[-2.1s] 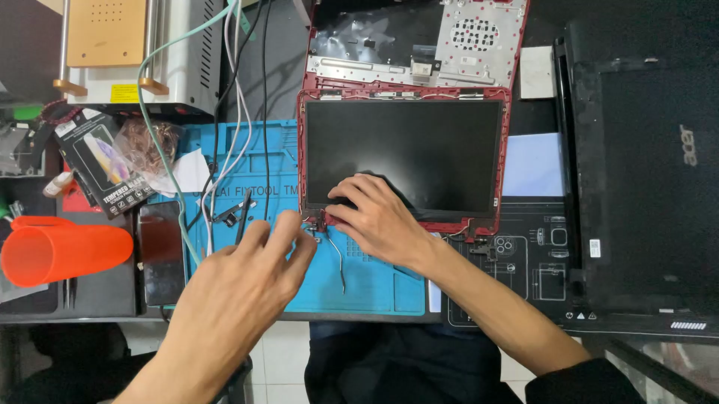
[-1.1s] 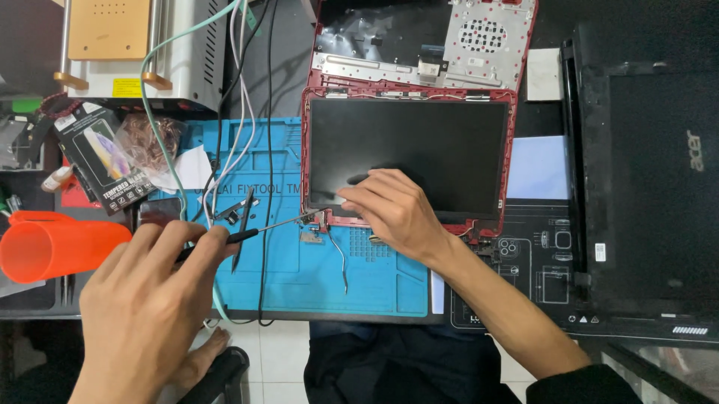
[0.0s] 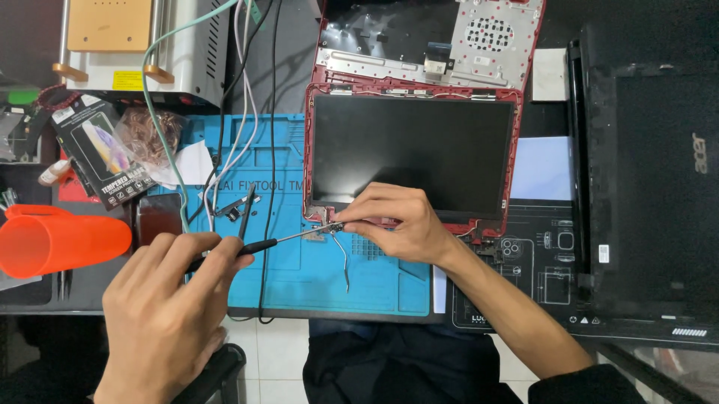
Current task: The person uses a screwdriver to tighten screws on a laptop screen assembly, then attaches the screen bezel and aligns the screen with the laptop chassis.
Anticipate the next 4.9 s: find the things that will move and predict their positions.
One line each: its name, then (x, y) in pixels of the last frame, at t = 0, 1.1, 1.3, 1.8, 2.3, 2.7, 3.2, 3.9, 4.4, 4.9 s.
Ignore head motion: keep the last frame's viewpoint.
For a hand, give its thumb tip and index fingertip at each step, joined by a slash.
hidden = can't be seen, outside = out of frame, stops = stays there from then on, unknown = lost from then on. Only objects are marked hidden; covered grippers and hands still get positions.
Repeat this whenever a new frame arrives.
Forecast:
black-handled screwdriver: (262, 245) (270, 247) (260, 244) (255, 241) (255, 241) (255, 243) (246, 253) (275, 238) (291, 233) hidden
left hand: (230, 273)/(232, 245) (248, 263)/(245, 242) (241, 260)/(230, 244) (234, 257)/(222, 244) (234, 258)/(222, 247) (233, 258)/(225, 246) (210, 321)/(214, 254) (242, 282)/(253, 248) (255, 277)/(282, 238) (269, 271)/(287, 227)
right hand: (349, 231)/(340, 217) (347, 230)/(342, 221) (356, 208)/(360, 208) (363, 198)/(360, 195) (364, 197)/(361, 198) (361, 201)/(361, 197) (347, 224)/(345, 215) (343, 226)/(340, 211) stops

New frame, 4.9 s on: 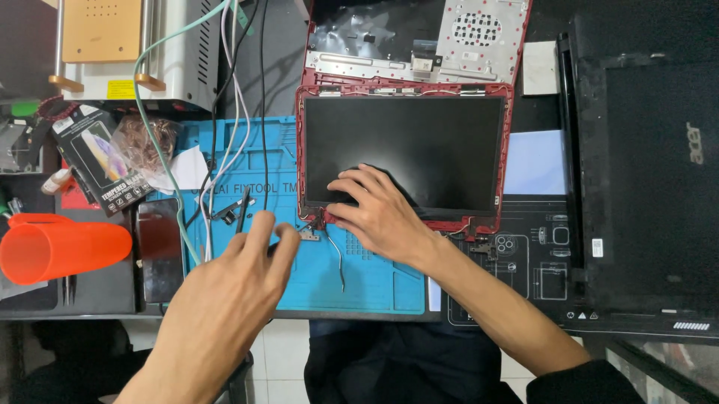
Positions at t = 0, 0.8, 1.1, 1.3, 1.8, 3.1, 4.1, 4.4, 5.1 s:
black Acer screen bezel: (666, 186) (666, 186) (666, 186) (666, 186) (666, 186) (666, 186) (666, 186) (666, 186) (699, 217)
left hand: (262, 274)/(278, 229) (279, 261)/(261, 255) (264, 268)/(269, 249) (289, 261)/(268, 247) (266, 273)/(274, 249) (308, 249)/(299, 245) (441, 223)/(442, 185) (613, 188)/(636, 146) (623, 122)/(627, 95)
right hand: (339, 227)/(333, 212) (340, 228)/(333, 213) (339, 227)/(332, 214) (344, 228)/(329, 217) (351, 227)/(325, 220) (358, 238)/(330, 238) (526, 229)/(557, 187) outside outside

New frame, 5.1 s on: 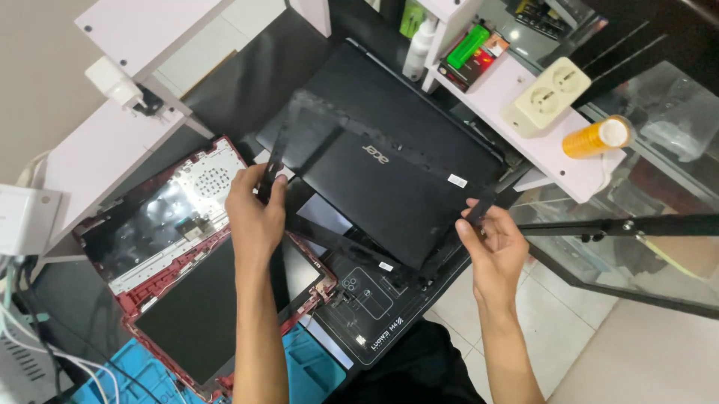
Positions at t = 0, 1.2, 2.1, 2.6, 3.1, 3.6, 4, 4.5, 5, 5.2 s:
red laptop screen assembly: (222, 309) (222, 309) (222, 309) (222, 309) (222, 309) (222, 309) (217, 300) (216, 306) (211, 314) (207, 319)
black Acer screen bezel: (376, 187) (235, 315) (221, 369) (166, 368) (236, 307) (225, 298) (231, 292) (231, 297) (229, 303) (225, 307)
left hand: (283, 180)/(272, 165) (147, 395)/(115, 388) outside outside (159, 392)/(145, 390) (153, 385)/(141, 388) (142, 380)/(137, 378) (145, 382)/(142, 376) (144, 393)/(144, 388) (139, 398)/(139, 397)
right hand: (459, 224)/(472, 205) (304, 289)/(300, 256) (182, 315)/(176, 312) (221, 281)/(215, 226) (275, 255)/(270, 224) (261, 245)/(257, 213) (275, 228)/(278, 216) (279, 232)/(282, 222) (269, 232)/(265, 230) (269, 238)/(268, 238)

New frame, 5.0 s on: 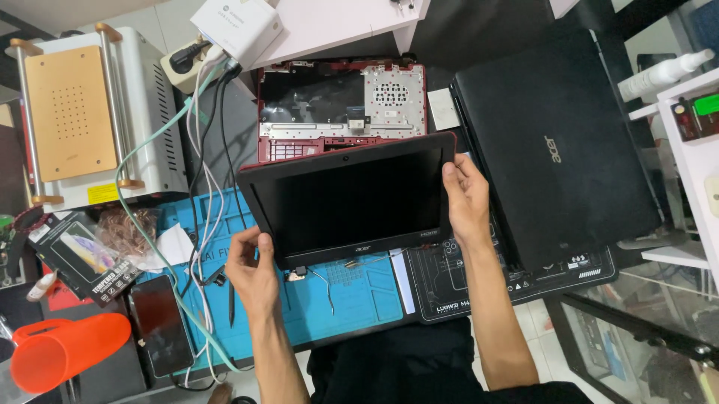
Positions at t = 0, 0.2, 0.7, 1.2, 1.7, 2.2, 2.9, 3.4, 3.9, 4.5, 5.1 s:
red laptop screen assembly: (351, 203) (349, 206) (344, 203) (356, 195) (355, 189) (355, 190) (354, 194) (355, 195) (351, 201) stops
black Acer screen bezel: (351, 204) (349, 206) (343, 202) (355, 196) (353, 190) (352, 191) (352, 194) (352, 196) (348, 202) stops
left hand: (267, 233)/(265, 231) (263, 236)/(259, 234) (254, 226)/(255, 218) (342, 269)/(341, 257) (406, 284)/(403, 272) (412, 287)/(411, 281) (410, 287)/(407, 282) (411, 291)/(409, 281) (396, 301)/(410, 281) (413, 294)/(408, 283) (402, 298)/(408, 280)
right hand: (445, 163)/(435, 160) (452, 167)/(442, 168) (432, 164)/(428, 151) (428, 157)/(423, 145) (432, 155)/(426, 149) (433, 157)/(426, 149) (436, 158)/(432, 145) (433, 160)/(429, 149) (427, 164)/(423, 148) stops

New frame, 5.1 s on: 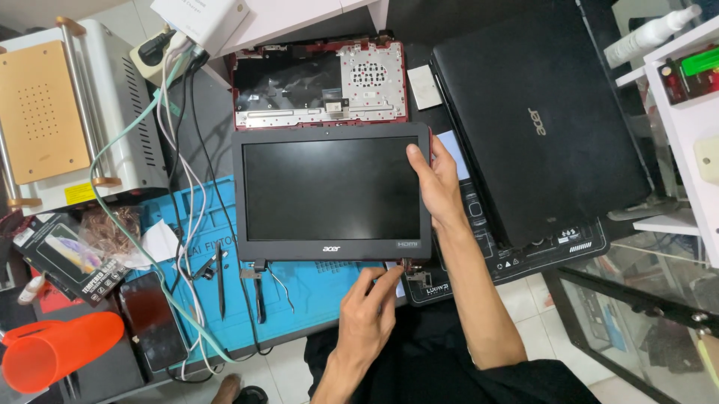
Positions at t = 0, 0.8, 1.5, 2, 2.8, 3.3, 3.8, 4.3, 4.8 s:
red laptop screen assembly: (331, 192) (325, 194) (322, 198) (328, 188) (336, 174) (335, 176) (335, 208) (340, 227) (340, 223)
black Acer screen bezel: (331, 193) (325, 195) (322, 200) (328, 189) (336, 174) (335, 176) (335, 209) (340, 227) (340, 224)
left hand: (391, 285)/(395, 267) (391, 281)/(392, 269) (378, 285)/(387, 273) (388, 274)/(386, 267) (380, 267)/(371, 259) (376, 268)/(366, 258) (222, 230)/(204, 216) (240, 210)/(250, 201) (259, 212)/(241, 186)
right hand: (410, 147)/(405, 129) (407, 150)/(403, 135) (402, 158)/(398, 145) (411, 155)/(407, 141) (424, 159)/(420, 147) (423, 159)/(419, 146) (417, 172)/(414, 154) (418, 179)/(411, 166) (426, 165)/(407, 162)

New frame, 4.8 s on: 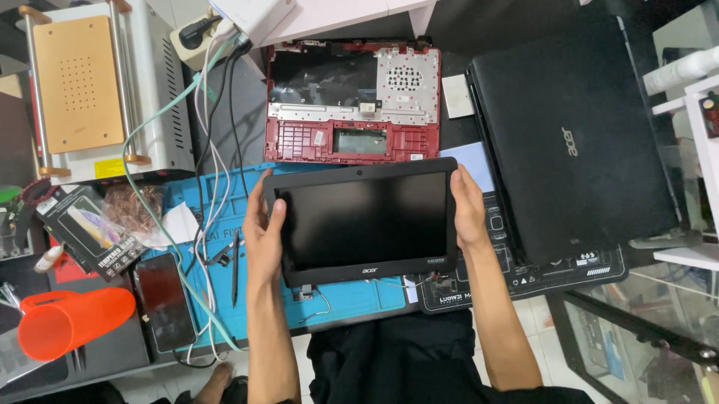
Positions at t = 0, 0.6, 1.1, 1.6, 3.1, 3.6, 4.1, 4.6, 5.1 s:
red laptop screen assembly: (363, 221) (363, 218) (364, 219) (362, 220) (368, 231) (368, 237) (372, 235) (381, 231) (377, 225)
black Acer screen bezel: (363, 222) (363, 219) (364, 220) (362, 221) (368, 232) (368, 238) (372, 236) (381, 232) (377, 226)
left hand: (285, 202)/(269, 173) (274, 191)/(268, 171) (274, 187)/(273, 175) (268, 184)/(270, 183) (264, 198)/(268, 194) (261, 214)/(263, 210) (303, 211)/(301, 205) (342, 202)/(335, 199) (392, 193)/(388, 187)
right hand: (456, 172)/(435, 167) (451, 169)/(433, 159) (436, 174)/(429, 161) (427, 181)/(427, 165) (467, 179)/(448, 182) (472, 189)/(457, 188) (474, 191)/(458, 189) (479, 188)/(463, 188) (478, 184)/(461, 183)

